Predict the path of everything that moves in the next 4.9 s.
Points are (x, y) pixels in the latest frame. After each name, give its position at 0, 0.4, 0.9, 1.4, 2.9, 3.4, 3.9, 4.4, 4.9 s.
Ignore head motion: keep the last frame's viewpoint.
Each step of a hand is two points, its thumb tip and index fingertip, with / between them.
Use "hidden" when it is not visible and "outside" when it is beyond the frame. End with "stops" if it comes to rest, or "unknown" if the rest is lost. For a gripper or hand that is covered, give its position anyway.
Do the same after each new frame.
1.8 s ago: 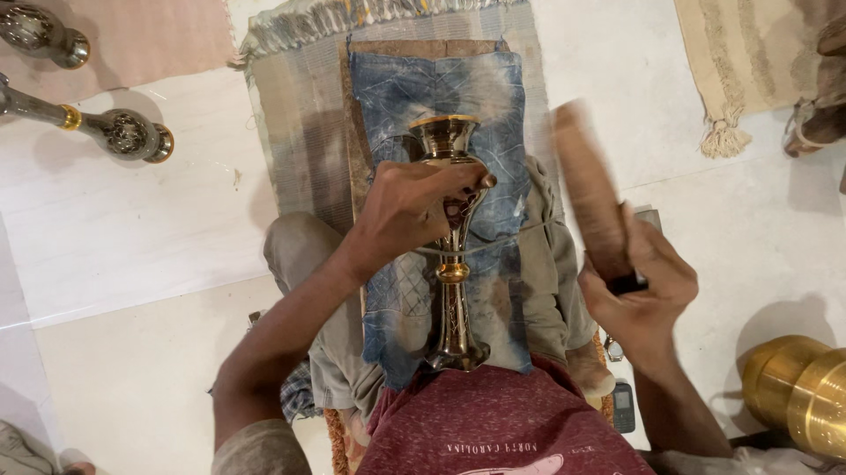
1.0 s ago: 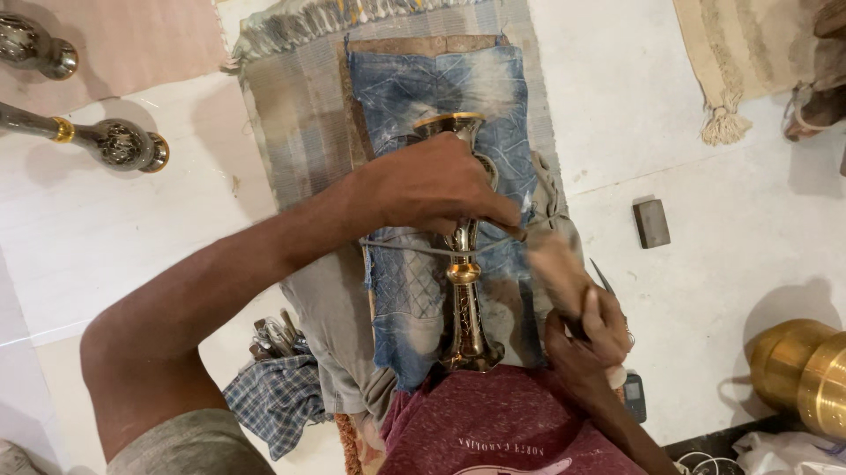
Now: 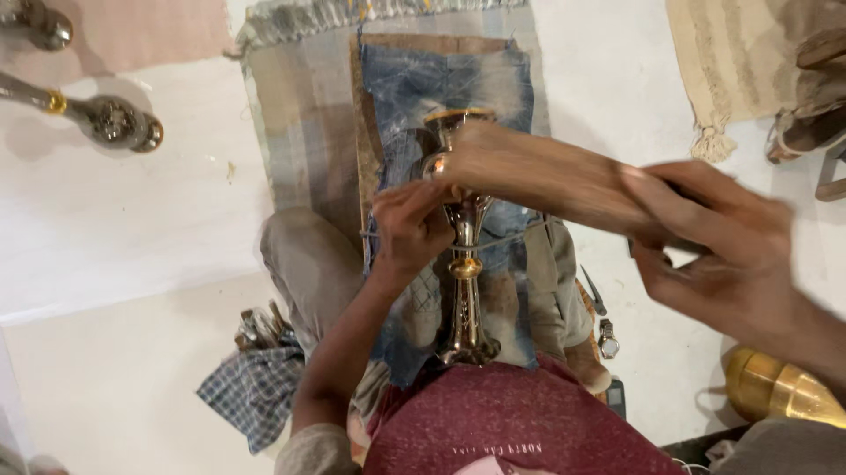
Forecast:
wooden mallet stick: (588, 189) (595, 186) (596, 196) (617, 238) (593, 180) (588, 155) (590, 202) (610, 236) (601, 287)
small metal engraving chisel: (447, 190) (455, 187) (465, 182) (497, 205) (448, 202) (451, 190) (470, 195) (491, 200) (505, 231)
left hand: (433, 202)/(449, 177) (423, 204)/(437, 191) (446, 184)/(463, 162) (480, 193)/(506, 200) (434, 192)/(450, 185) (443, 182)/(456, 179) (449, 200)/(472, 179) (461, 201)/(492, 190) (491, 207)/(521, 215)
right hand: (639, 234)/(624, 177) (641, 216)/(569, 180) (608, 254)/(628, 186) (606, 275)/(642, 232) (635, 210)/(570, 175) (621, 190)/(559, 130) (631, 226)/(613, 182) (618, 269)/(644, 222) (601, 293)/(629, 287)

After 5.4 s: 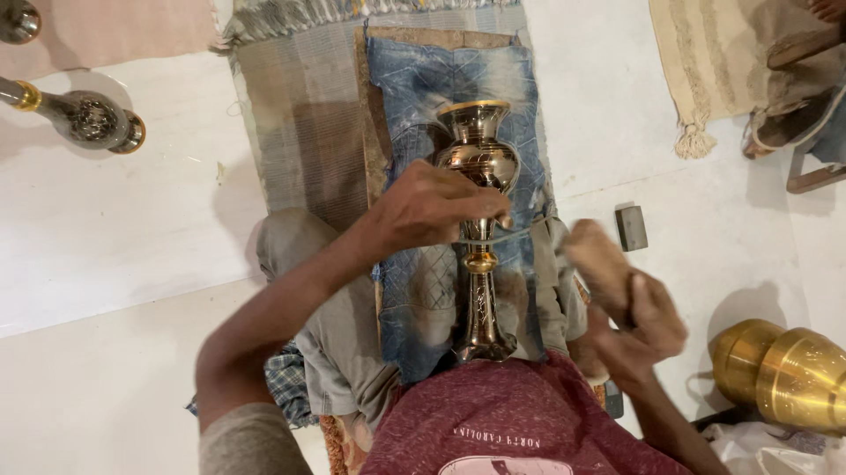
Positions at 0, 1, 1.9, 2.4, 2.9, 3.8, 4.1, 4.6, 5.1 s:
wooden mallet stick: (608, 277) (568, 166) (590, 227) (584, 280) (609, 251) (575, 174) (585, 181) (579, 185) (587, 217)
small metal engraving chisel: (496, 215) (452, 188) (486, 216) (505, 231) (484, 204) (446, 202) hidden hidden hidden
left hand: (472, 189)/(514, 196) (436, 189)/(449, 169) (445, 218)/(473, 193) (482, 212)/(514, 222) (457, 208)/(491, 194) (433, 211)/(440, 188) (428, 218)/(436, 196) (429, 230)/(437, 197) (432, 226)/(452, 201)
right hand: (604, 288)/(643, 274) (612, 208)/(586, 143) (622, 256)/(621, 211) (589, 295)/(607, 287) (600, 280)/(624, 243) (614, 196)/(542, 158) (600, 188)/(538, 175) (623, 214)/(603, 168) (609, 227)/(589, 209)

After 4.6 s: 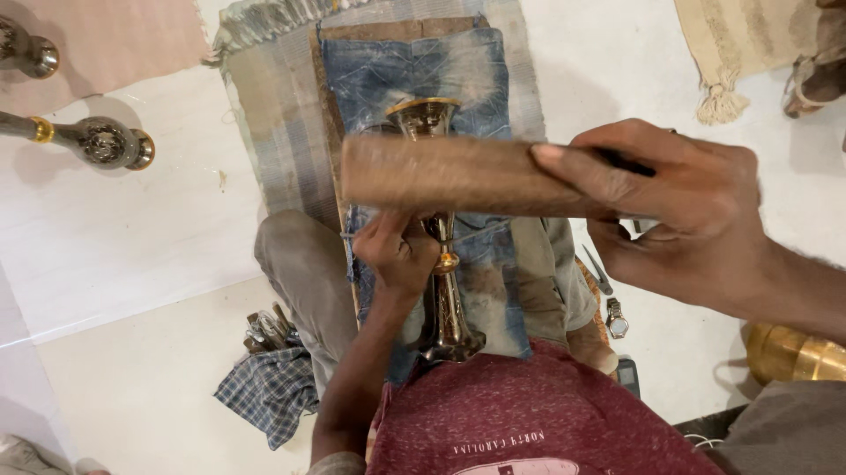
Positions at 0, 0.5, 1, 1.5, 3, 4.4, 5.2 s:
wooden mallet stick: (535, 178) (570, 205) (563, 257) (570, 277) (557, 181) (578, 173) (526, 323)
small metal engraving chisel: hidden hidden (478, 222) (397, 175) (438, 176) hidden (352, 198)
dark engraved vase with gold bands: (442, 232) (442, 232) (442, 232) (442, 232) (442, 232) (442, 232) (472, 222)
left hand: (413, 226)/(416, 193) (413, 222)/(426, 197) (448, 211)/(476, 212) (414, 177)/(410, 167) (427, 168)/(439, 160) (423, 185)/(433, 161) (369, 200)/(350, 179)
right hand: (591, 205)/(549, 161) (598, 213)/(566, 198) (570, 282)/(574, 258) (521, 297)/(532, 270) (616, 230)/(577, 164) (649, 218)/(576, 155) (545, 331)/(533, 309)

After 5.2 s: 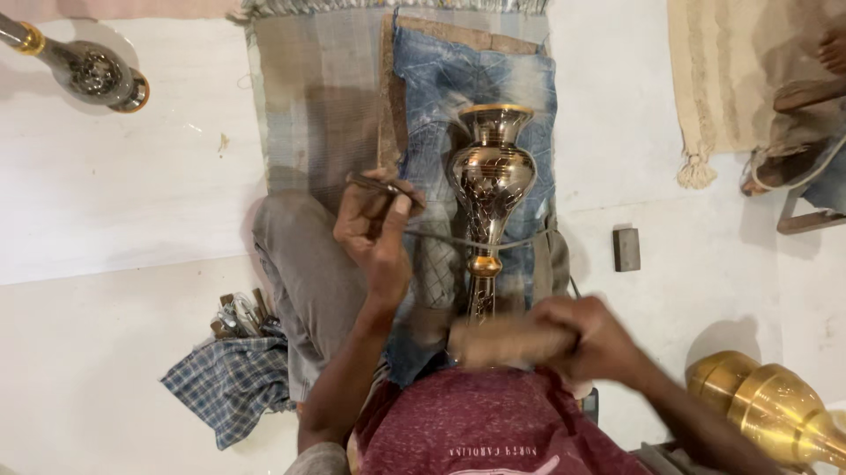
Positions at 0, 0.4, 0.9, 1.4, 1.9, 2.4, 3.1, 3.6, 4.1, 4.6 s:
wooden mallet stick: (518, 340) (507, 357) (573, 221) (580, 178) (617, 196) (556, 207) (580, 212) (556, 250) (527, 322) (474, 395)
small metal engraving chisel: (383, 189) (465, 202) (472, 209) (457, 208) (449, 218) hidden hidden (476, 218) (473, 189) (379, 246)
dark engraved vase with gold bands: (486, 235) (468, 239) (489, 236) stops
left hand: (400, 194)/(386, 169) (458, 209)/(473, 185) (441, 218)/(475, 196) (438, 227)/(453, 195) (436, 218)/(450, 203) (408, 237)/(420, 221) (429, 245)/(451, 218) (456, 236)/(490, 215) (463, 181)/(495, 198) (391, 254)/(376, 228)
right hand: (535, 350)/(529, 328) (506, 360)/(503, 337) (573, 278)/(600, 222) (616, 225)/(614, 153) (631, 225)/(541, 175) (592, 227)/(582, 183) (601, 234)/(611, 196) (582, 294)/(608, 244) (506, 349)/(524, 340) (467, 356)/(472, 352)

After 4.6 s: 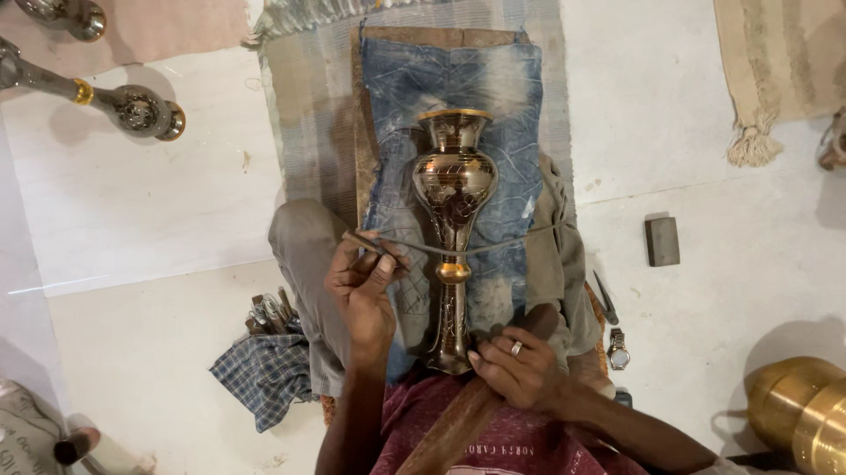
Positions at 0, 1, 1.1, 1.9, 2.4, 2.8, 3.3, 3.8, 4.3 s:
wooden mallet stick: (476, 396) (547, 276) (539, 259) (606, 209) (537, 224) (542, 239) (561, 237) (537, 283) (536, 304)
small metal engraving chisel: (377, 249) (440, 214) (446, 217) hidden hidden hidden hidden (489, 238) (479, 242)
left hand: (389, 256)/(373, 233) (439, 215)/(448, 198) (434, 216)/(449, 198) (432, 229)/(438, 222) (410, 235)/(413, 223) (426, 243)/(428, 236) (436, 248)/(458, 211) (474, 237)/(474, 232) (462, 223)/(487, 224)
right hand: (470, 356)/(475, 353) (531, 326)/(559, 273) (536, 308)/(559, 252) (607, 223)/(515, 194) (573, 246)/(504, 211) (576, 253)/(515, 230) (602, 259)/(589, 227) (528, 336)/(553, 298) (521, 339)/(551, 308)

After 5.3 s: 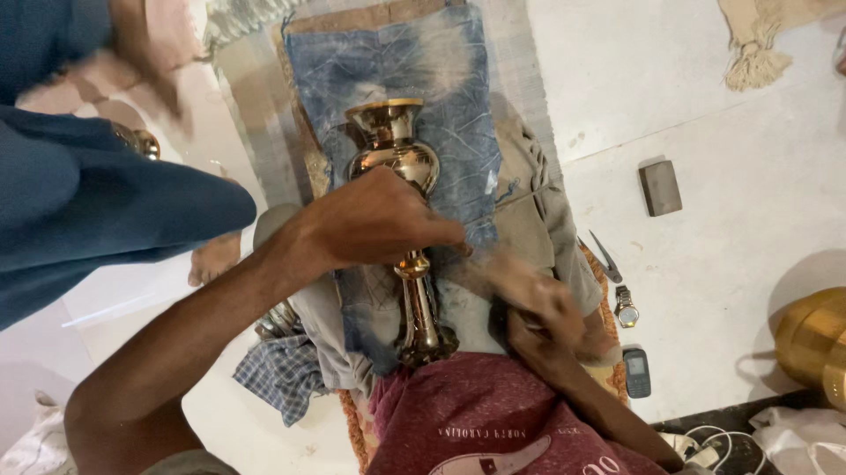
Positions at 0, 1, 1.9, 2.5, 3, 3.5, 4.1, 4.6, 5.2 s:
wooden mallet stick: (526, 290) (537, 239) (587, 234) (558, 180) (536, 113) (538, 142) (572, 175) (609, 214) (595, 176)
small metal engraving chisel: (456, 244) (440, 144) (468, 175) (464, 157) (396, 157) (400, 189) (454, 148) (462, 158) (460, 156)
left hand: (436, 216)/(452, 230) (411, 155)/(451, 127) (453, 161)/(493, 166) (437, 164)/(475, 153) (389, 168)/(394, 144) (396, 193)/(388, 161) (439, 157)/(460, 140) (443, 166)/(482, 149) (454, 163)/(474, 146)
right hand: (516, 294)/(539, 278) (512, 299)/(526, 264) (542, 276)/(565, 245) (587, 250)/(598, 181) (608, 181)/(555, 104) (631, 167)/(517, 122) (592, 248)/(597, 177) (568, 269)/(606, 217) (604, 240)/(620, 179)

